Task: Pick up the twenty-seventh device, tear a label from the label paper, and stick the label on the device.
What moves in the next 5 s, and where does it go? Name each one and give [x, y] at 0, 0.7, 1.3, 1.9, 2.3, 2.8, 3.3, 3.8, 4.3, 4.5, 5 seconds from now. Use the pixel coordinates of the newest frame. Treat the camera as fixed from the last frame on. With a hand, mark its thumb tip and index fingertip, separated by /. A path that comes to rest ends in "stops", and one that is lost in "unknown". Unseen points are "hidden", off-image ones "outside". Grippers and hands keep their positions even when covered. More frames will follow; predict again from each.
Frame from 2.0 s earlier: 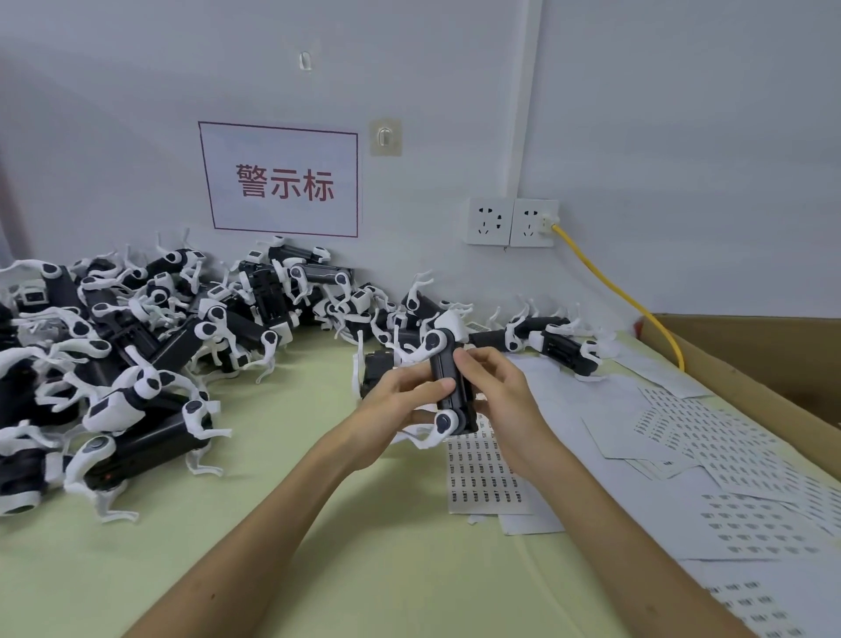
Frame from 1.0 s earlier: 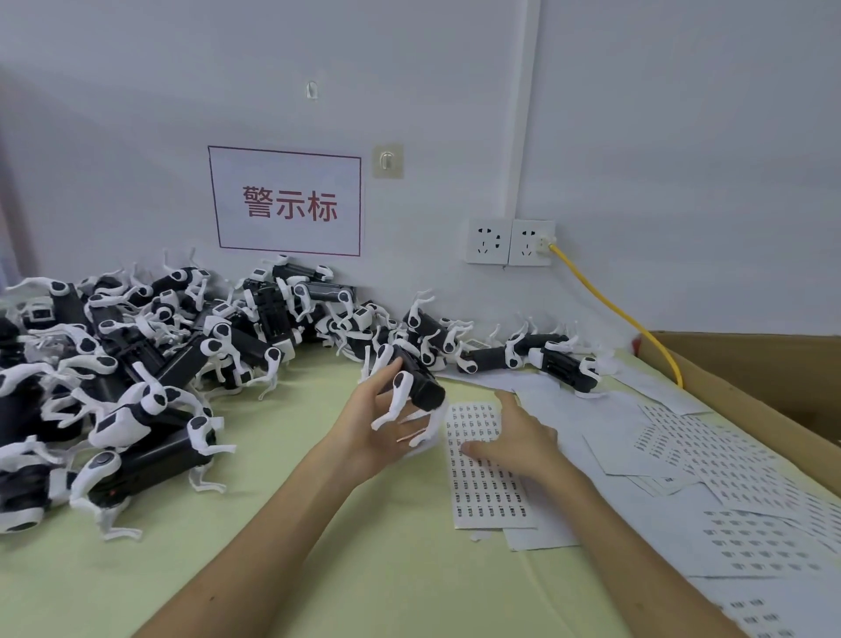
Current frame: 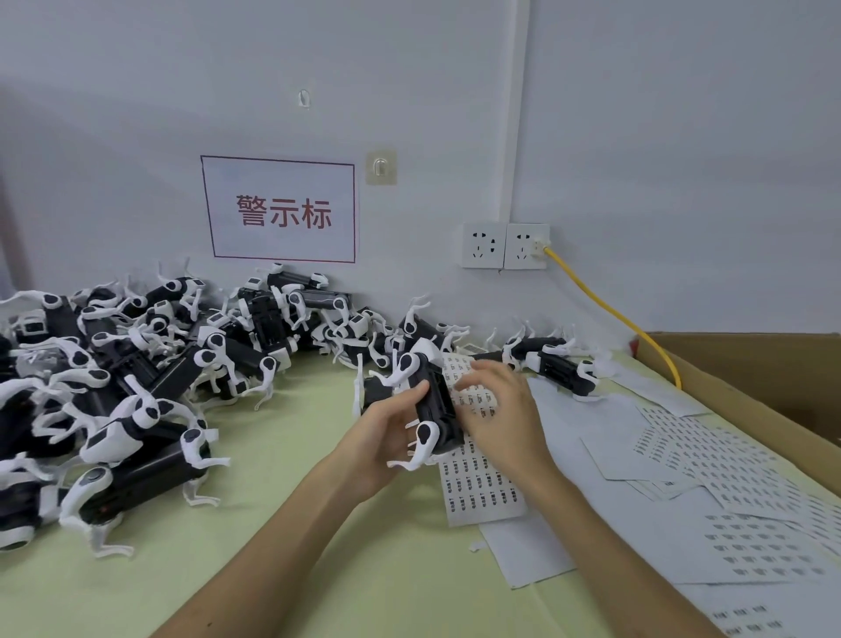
white printed label sheet: [474, 454] [448, 487] [435, 488] [439, 485] [439, 482] stops
left hand: [439, 387]/[453, 391] [435, 393]/[444, 413] [432, 389]/[441, 415] [436, 387]/[440, 409] [434, 389]/[439, 412] [434, 387]/[437, 387] [410, 370]/[444, 381] [426, 381]/[448, 374] [435, 394]/[455, 385] stops
right hand: [455, 404]/[454, 388] [450, 421]/[444, 432] [452, 420]/[449, 423] [444, 419]/[447, 423] [451, 412]/[455, 419] [470, 402]/[465, 392] [452, 389]/[458, 386] [460, 381]/[452, 388] [466, 375]/[461, 379] [464, 381]/[460, 368] [464, 408]/[446, 394]

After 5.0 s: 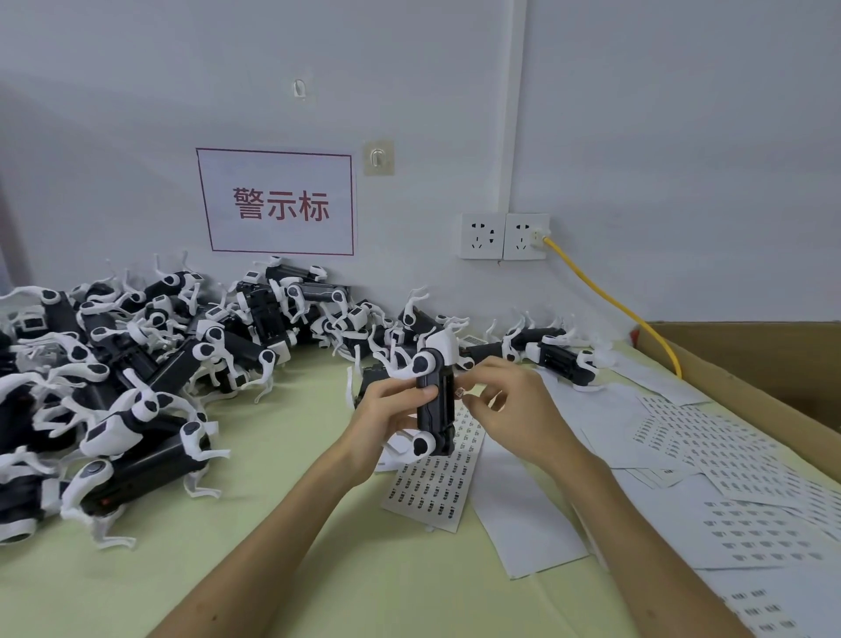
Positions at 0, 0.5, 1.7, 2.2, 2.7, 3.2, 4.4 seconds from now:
black and white robot dog toy: [435, 399] [439, 404] [386, 350] [384, 344] [386, 346] [390, 348] [404, 356]
left hand: [437, 388]/[453, 381] [438, 398]/[456, 393] [404, 358]/[430, 364] [410, 356]/[410, 354] [417, 368]/[408, 358] [413, 367]/[400, 359] [428, 377]/[412, 378]
right hand: [463, 399]/[445, 384] [462, 402]/[458, 399] [426, 398]/[406, 359] [428, 395]/[408, 361] [442, 384]/[415, 372] [444, 386]/[418, 375] [429, 387]/[430, 383]

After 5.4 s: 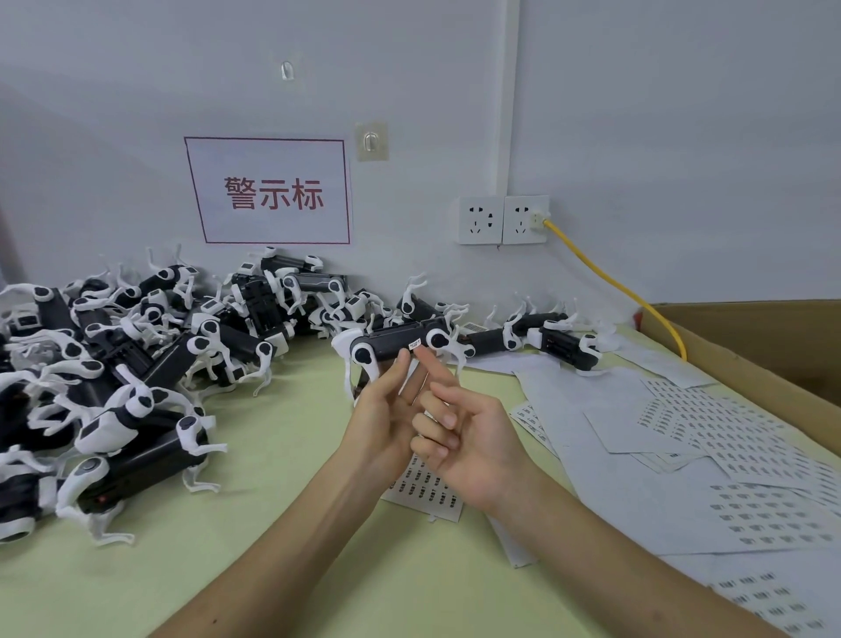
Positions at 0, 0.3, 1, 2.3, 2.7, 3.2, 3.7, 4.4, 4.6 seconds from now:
black and white robot dog toy: [398, 339] [395, 340] [391, 341] [390, 340] [388, 340] [375, 349] [371, 344] [403, 336] [404, 336]
left hand: [417, 346]/[450, 363] [418, 351]/[438, 365] [418, 352]/[436, 366] [419, 349]/[437, 366] [418, 347]/[418, 359] [402, 355]/[396, 367] [395, 350]/[399, 366] [405, 344]/[415, 366] [415, 347]/[418, 365]
right hand: [424, 390]/[407, 351] [422, 393]/[407, 353] [424, 392]/[406, 354] [424, 390]/[405, 354] [422, 390]/[402, 354] [417, 395]/[399, 359] [428, 383]/[407, 351] [451, 362]/[442, 339] [451, 362]/[440, 340]

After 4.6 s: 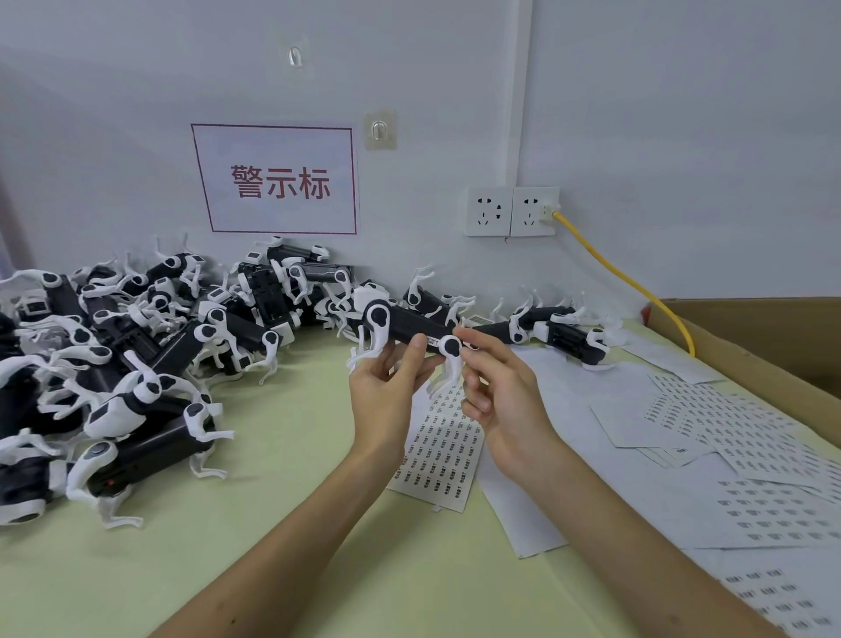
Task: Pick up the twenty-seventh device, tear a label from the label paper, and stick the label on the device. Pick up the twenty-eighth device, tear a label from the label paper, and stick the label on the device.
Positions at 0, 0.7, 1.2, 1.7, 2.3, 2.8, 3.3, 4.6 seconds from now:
black and white robot dog toy: [411, 326] [397, 328] [425, 336] [834, 313] hidden hidden hidden hidden
black and white robot dog toy: hidden hidden [375, 360] [375, 360] [385, 361] [467, 348] [469, 353] [453, 365]
left hand: [422, 338]/[425, 356] [412, 336]/[419, 361] [412, 352]/[433, 360] [430, 407]/[420, 379] [393, 382]/[387, 392] [403, 347]/[427, 347] [435, 353]/[461, 359] [435, 344]/[463, 359]
right hand: [458, 353]/[448, 331] [448, 355]/[437, 337] [451, 343]/[443, 357] [751, 336]/[735, 329] [564, 327]/[550, 321] [461, 358]/[478, 345] [465, 350]/[481, 319] [454, 343]/[459, 322]

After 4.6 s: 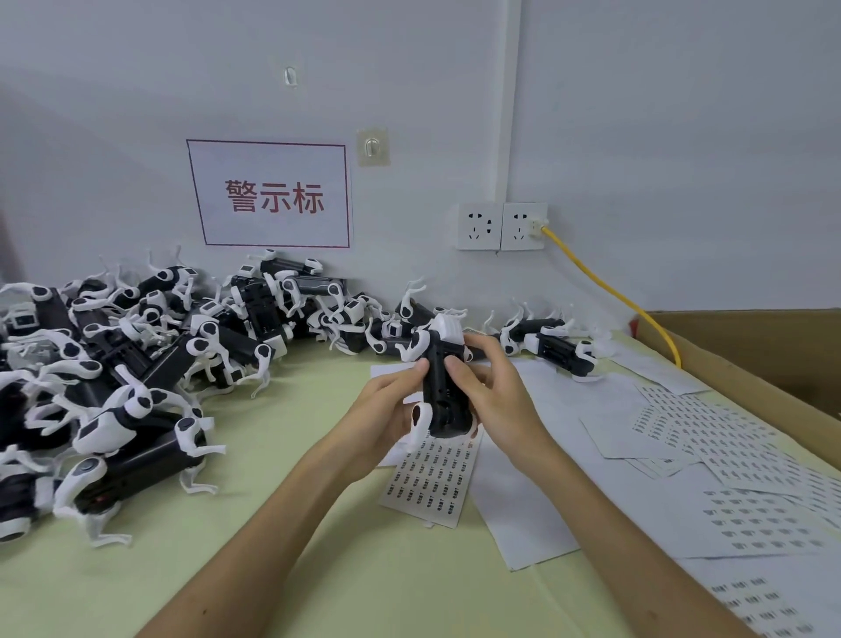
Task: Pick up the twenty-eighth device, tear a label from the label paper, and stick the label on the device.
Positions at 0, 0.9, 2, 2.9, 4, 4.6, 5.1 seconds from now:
white printed label sheet: [436, 468] [436, 468] [437, 463] [451, 439] [439, 454] [431, 457] [432, 438]
black and white robot dog toy: [444, 379] [434, 372] [369, 379] [393, 388] [397, 385] [391, 387] [386, 384]
left hand: [426, 358]/[454, 372] [417, 355]/[441, 362] [399, 371]/[396, 380] [423, 373]/[422, 393] [426, 372]/[425, 396] [421, 369]/[422, 391] [420, 372]/[418, 388]
right hand: [445, 356]/[450, 336] [452, 354]/[443, 329] [429, 437]/[447, 392] [451, 397]/[455, 369] [453, 390]/[450, 399] [441, 400]/[442, 403] [464, 375]/[458, 379]

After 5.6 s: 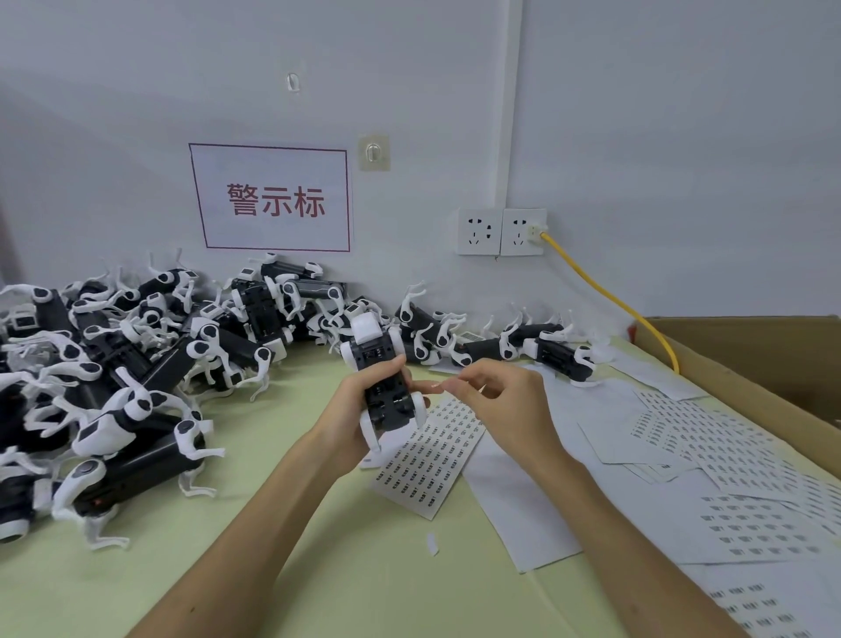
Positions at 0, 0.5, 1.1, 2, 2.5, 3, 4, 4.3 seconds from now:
black and white robot dog toy: [381, 379] [382, 371] [389, 377] [358, 364] [365, 352] [385, 346] stops
left hand: [409, 359]/[414, 382] [412, 355]/[426, 372] [422, 366]/[419, 385] [384, 345]/[385, 363] [369, 342]/[396, 352] [396, 344]/[439, 359] [411, 347]/[448, 362] [409, 345]/[433, 362]
right hand: [442, 380]/[451, 386] [459, 370]/[453, 376] [448, 386]/[434, 373] [467, 358]/[453, 355] [436, 385]/[410, 363] [425, 388]/[403, 357] stops

